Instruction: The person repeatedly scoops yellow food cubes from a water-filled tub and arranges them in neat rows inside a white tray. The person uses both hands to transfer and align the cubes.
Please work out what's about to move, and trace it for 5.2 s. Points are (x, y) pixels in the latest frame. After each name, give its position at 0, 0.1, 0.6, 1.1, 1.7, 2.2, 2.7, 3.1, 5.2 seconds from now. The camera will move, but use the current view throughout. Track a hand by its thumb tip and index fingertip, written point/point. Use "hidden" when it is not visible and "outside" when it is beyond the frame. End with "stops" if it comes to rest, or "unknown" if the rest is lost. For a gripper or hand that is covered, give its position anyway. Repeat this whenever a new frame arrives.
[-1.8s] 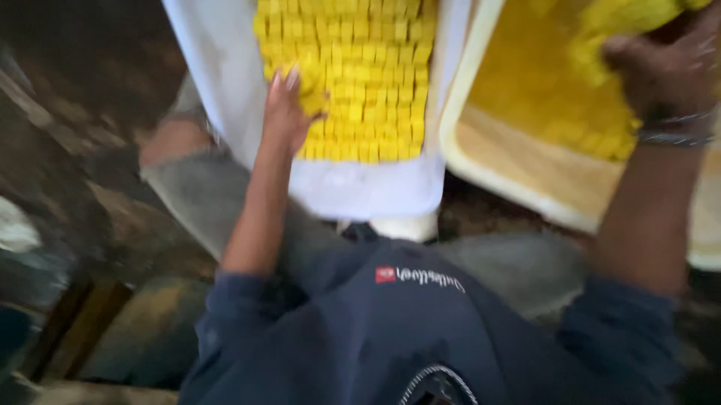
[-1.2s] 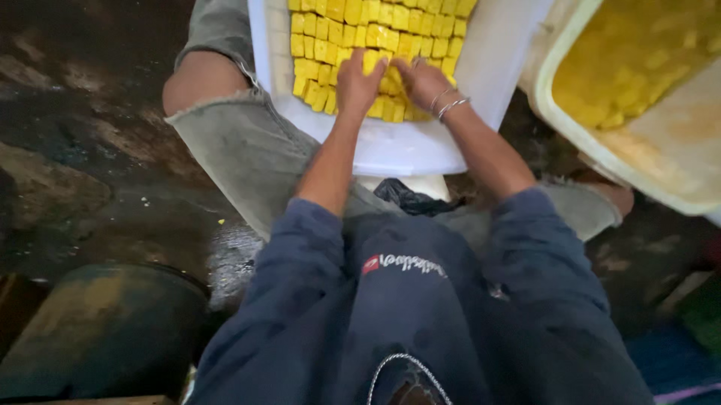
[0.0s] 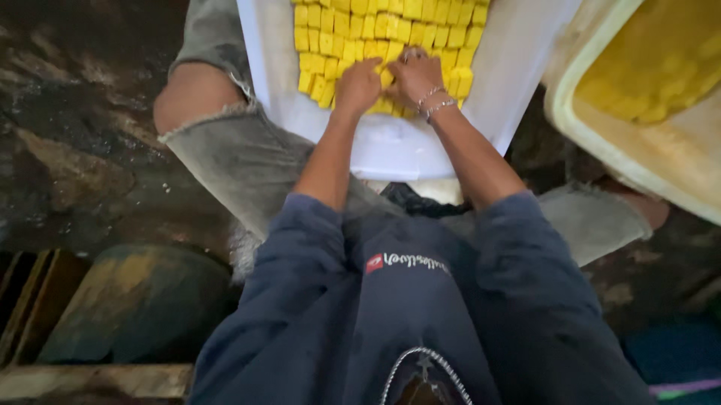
handful of yellow cubes: (391, 68) (382, 71) (372, 76) (367, 74) (373, 83) hidden hidden hidden hidden
left hand: (370, 76)/(374, 62) (367, 73)/(371, 63) (365, 90)/(363, 64) (359, 77)/(359, 65) (356, 88)/(359, 76) (350, 90)/(348, 87) outside (575, 68)/(572, 61) (607, 8)/outside
right hand: (384, 97)/(391, 75) (377, 95)/(388, 78) (382, 86)/(370, 63) (372, 86)/(372, 70) (397, 91)/(391, 83) (384, 80)/(382, 65) (657, 72)/(652, 61) (585, 83)/(580, 81) outside

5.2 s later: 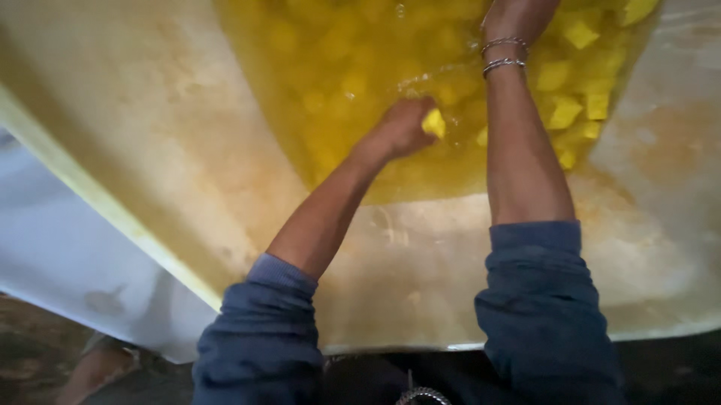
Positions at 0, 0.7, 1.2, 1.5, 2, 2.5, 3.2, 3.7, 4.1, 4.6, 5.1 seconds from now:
stack of yellow cubes: hidden hidden hidden outside outside (353, 316) (196, 348) (189, 305) (194, 314) (186, 312) (219, 290)
left hand: (432, 137)/(431, 114) (363, 50)/(356, 21) (385, 1)/outside (392, 16)/outside outside (310, 295)/(324, 260) (194, 360)/(191, 332) (132, 351)/(143, 342) (152, 340)/(162, 327) (173, 325)/(192, 301) (207, 299)/(232, 291)
right hand: outside outside outside outside (427, 25)/outside (349, 352)/(386, 395) (203, 364)/(184, 330) (252, 299)/(234, 292) (225, 307)/(216, 277) (190, 328)/(171, 314) (212, 307)/(209, 269)

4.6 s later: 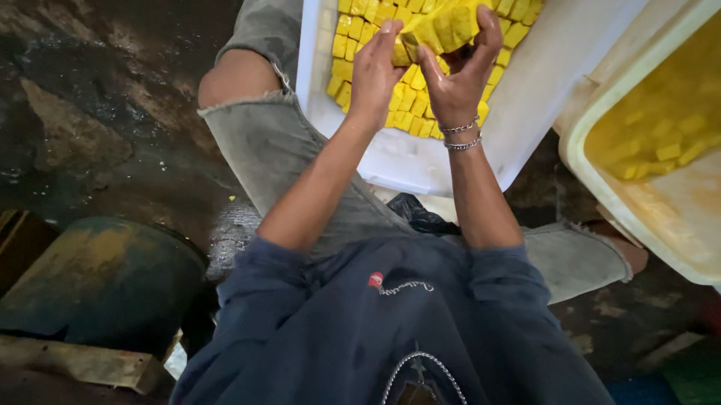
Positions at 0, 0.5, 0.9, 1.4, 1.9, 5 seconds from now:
stack of yellow cubes: (439, 29) (414, 43) (377, 55) (343, 77) hidden hidden
left hand: (385, 30)/(402, 25) (384, 40)/(392, 57) (360, 112)/(352, 91) (361, 120)/(351, 100) (356, 73)/(354, 77) outside
right hand: (416, 52)/(474, 14) (398, 54)/(452, 8) (375, 79)/(387, 29) (345, 96)/(332, 75) (382, 70)/(372, 55) outside

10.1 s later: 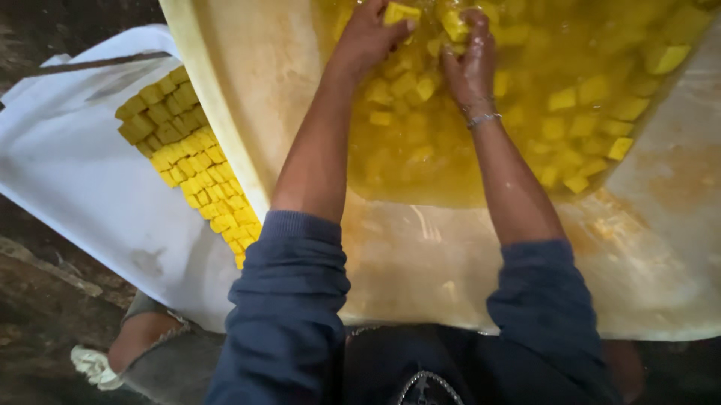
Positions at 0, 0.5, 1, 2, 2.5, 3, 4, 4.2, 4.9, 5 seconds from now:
handful of yellow cubes: (455, 25) outside hidden hidden hidden (309, 258) (336, 248) (340, 243) (321, 258) (321, 258)
pair of yellow cubes: hidden (404, 69) (416, 81) (198, 242) (285, 245) (319, 232) (338, 243) (337, 238) (324, 240) (327, 243)
left hand: (410, 25)/(400, 14) (406, 85)/(405, 56) (423, 93)/(410, 72) (175, 252)/(202, 229) (274, 242)/(284, 232) (319, 234)/(313, 224) (334, 251)/(329, 229) (331, 246)/(329, 230) (325, 249)/(323, 236) (325, 251)/(325, 240)
right hand: (447, 45)/(463, 16) outside outside unknown

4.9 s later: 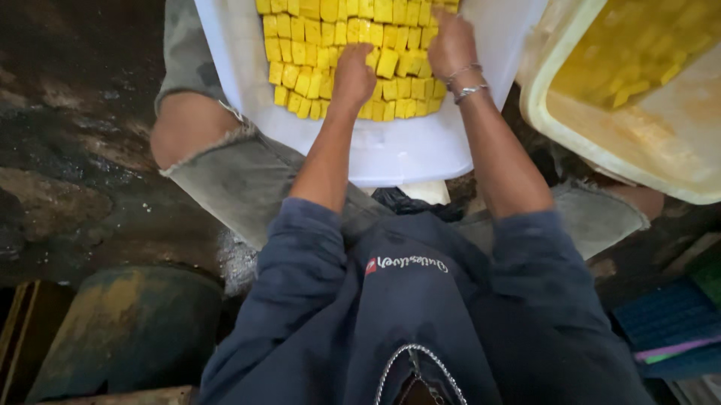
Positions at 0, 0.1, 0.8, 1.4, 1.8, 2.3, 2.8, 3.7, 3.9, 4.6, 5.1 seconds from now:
left hand: (364, 68)/(370, 51) (365, 70)/(370, 56) (400, 79)/(402, 66) (364, 75)/(354, 57) (366, 64)/(352, 50) (366, 60)/(359, 57) (381, 40)/(374, 45) outside outside outside outside
right hand: (439, 38)/(430, 18) (446, 37)/(436, 16) (430, 72)/(428, 40) (495, 167)/(494, 148) (511, 159)/(513, 139) (506, 156)/(511, 137) (574, 149)/(574, 134) (563, 6)/outside (586, 1)/outside outside outside

